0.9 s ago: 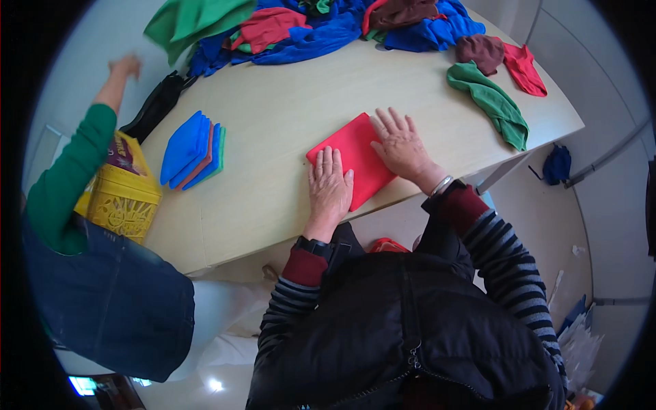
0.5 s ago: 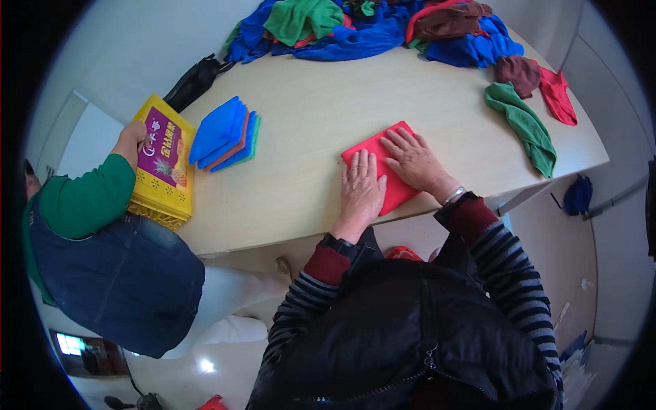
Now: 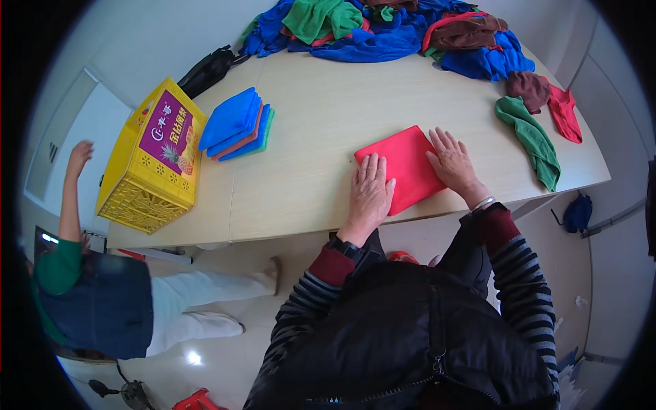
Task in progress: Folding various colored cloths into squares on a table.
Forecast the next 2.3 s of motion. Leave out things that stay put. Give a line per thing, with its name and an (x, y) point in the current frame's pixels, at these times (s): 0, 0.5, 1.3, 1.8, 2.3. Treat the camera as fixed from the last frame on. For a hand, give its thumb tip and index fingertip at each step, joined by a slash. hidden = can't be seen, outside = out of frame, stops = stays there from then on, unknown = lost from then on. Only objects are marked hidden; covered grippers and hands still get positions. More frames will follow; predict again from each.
folded red cloth: (403, 169) (382, 186) (241, 162) (219, 113) (220, 112)
left hand: (394, 181)/(380, 156) (348, 231)/(342, 227) (217, 158)/(219, 149) (207, 115)/(211, 113) (204, 126)/(215, 124)
right hand: (427, 155)/(431, 132) (393, 170)/(394, 144) (422, 193)/(420, 170) (420, 195)/(421, 172) (440, 178)/(440, 168)

